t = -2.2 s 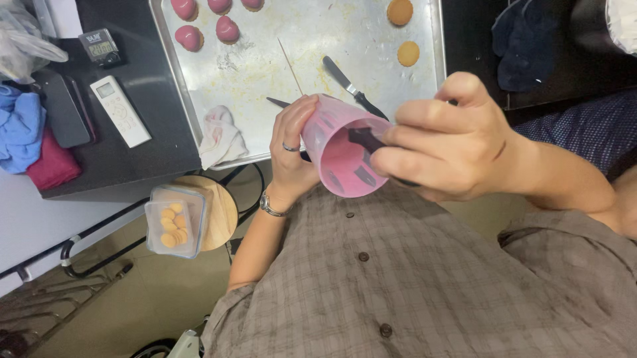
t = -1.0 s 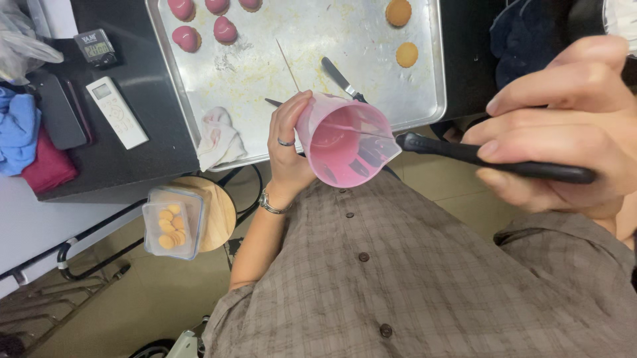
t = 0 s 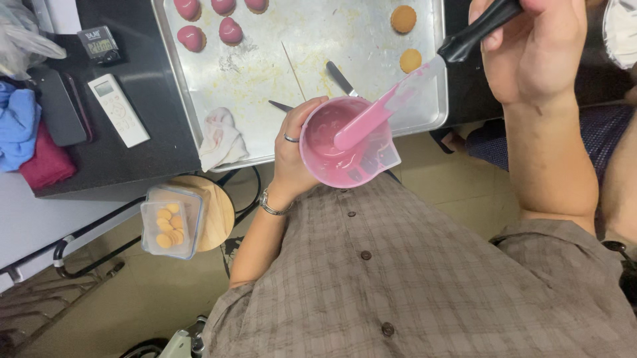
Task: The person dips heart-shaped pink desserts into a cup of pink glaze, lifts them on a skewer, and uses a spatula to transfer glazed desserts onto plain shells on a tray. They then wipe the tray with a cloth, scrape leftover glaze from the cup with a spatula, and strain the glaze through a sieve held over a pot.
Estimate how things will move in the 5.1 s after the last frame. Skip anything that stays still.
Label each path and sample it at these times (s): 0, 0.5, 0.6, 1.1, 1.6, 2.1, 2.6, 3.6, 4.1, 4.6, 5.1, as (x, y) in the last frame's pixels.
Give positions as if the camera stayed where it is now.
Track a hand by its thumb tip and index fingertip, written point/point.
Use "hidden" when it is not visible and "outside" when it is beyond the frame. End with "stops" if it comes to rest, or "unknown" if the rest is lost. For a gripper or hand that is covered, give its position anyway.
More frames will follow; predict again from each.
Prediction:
small plastic measuring cup of pink glaze: (343, 140) (336, 137) (335, 137) (329, 126) (324, 115) (332, 125) (335, 130) (347, 131) (357, 139) stops
long black-handled spatula coated in pink glaze: (440, 58) (472, 36) (482, 30) (480, 69) (435, 72) (411, 91) (453, 73) (482, 68) (418, 91) (459, 62) (486, 50)
right hand: outside/(521, 19) outside/(556, 5) outside/(569, 1) (632, 30)/(587, 17) (538, 78)/(522, 59) (480, 61)/(481, 56) (534, 40)/(539, 42) outside/(576, 44) outside/(480, 54) outside/(529, 34) outside/(563, 9)

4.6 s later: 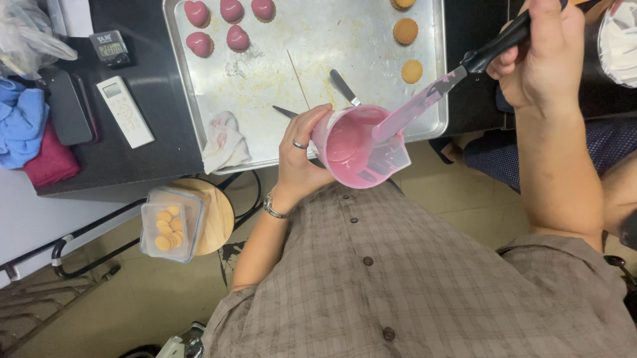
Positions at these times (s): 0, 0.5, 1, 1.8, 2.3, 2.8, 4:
small plastic measuring cup of pink glaze: (358, 144) (356, 141) (351, 126) (300, 115) (285, 114) (297, 74) (391, 19)
long black-handled spatula coated in pink glaze: (459, 73) (485, 62) (510, 25) hidden hidden hidden (509, 84)
left hand: (355, 162)/(328, 110) (352, 158)/(325, 107) (348, 151)/(318, 100) (315, 148)/(280, 117) (309, 147)/(279, 124) (320, 110)/(290, 88) outside
right hand: outside/(526, 47) outside/(559, 24) (609, 3)/(572, 32) unknown

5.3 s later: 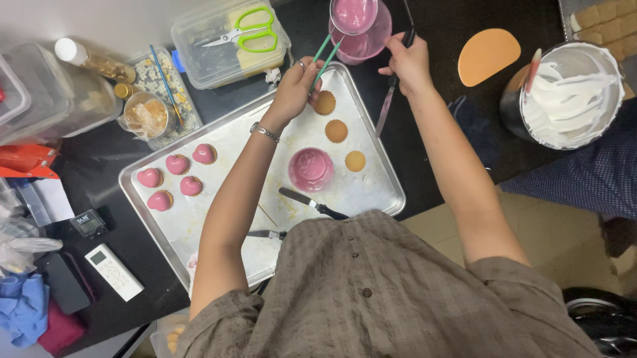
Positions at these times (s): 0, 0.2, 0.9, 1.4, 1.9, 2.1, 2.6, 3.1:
long black-handled spatula coated in pink glaze: (392, 86) (408, 99) (402, 182) (437, 184) (444, 188) (444, 190) (440, 190) (442, 178)
small sieve with green handle: (346, 22) (360, 36) (326, 158) (298, 162) (296, 164) (303, 163) (295, 163) (293, 164)
large translucent jug with pink glaze residue: (362, 34) (380, 52) (368, 145) (411, 138) (424, 140) (425, 140) (420, 142) (423, 130)
left hand: (315, 63)/(325, 68) (314, 86)/(326, 89) (288, 211)/(303, 208) (274, 211)/(286, 209) (270, 208)/(279, 207) (272, 207)/(281, 206) (270, 208)/(276, 205) (277, 219)/(283, 217)
right hand: (385, 34)/(387, 40) (408, 52)/(408, 56) (401, 146)/(404, 151) (448, 146)/(446, 151) (462, 152)/(460, 156) (463, 152)/(460, 155) (457, 152)/(455, 157) (458, 140)/(455, 146)

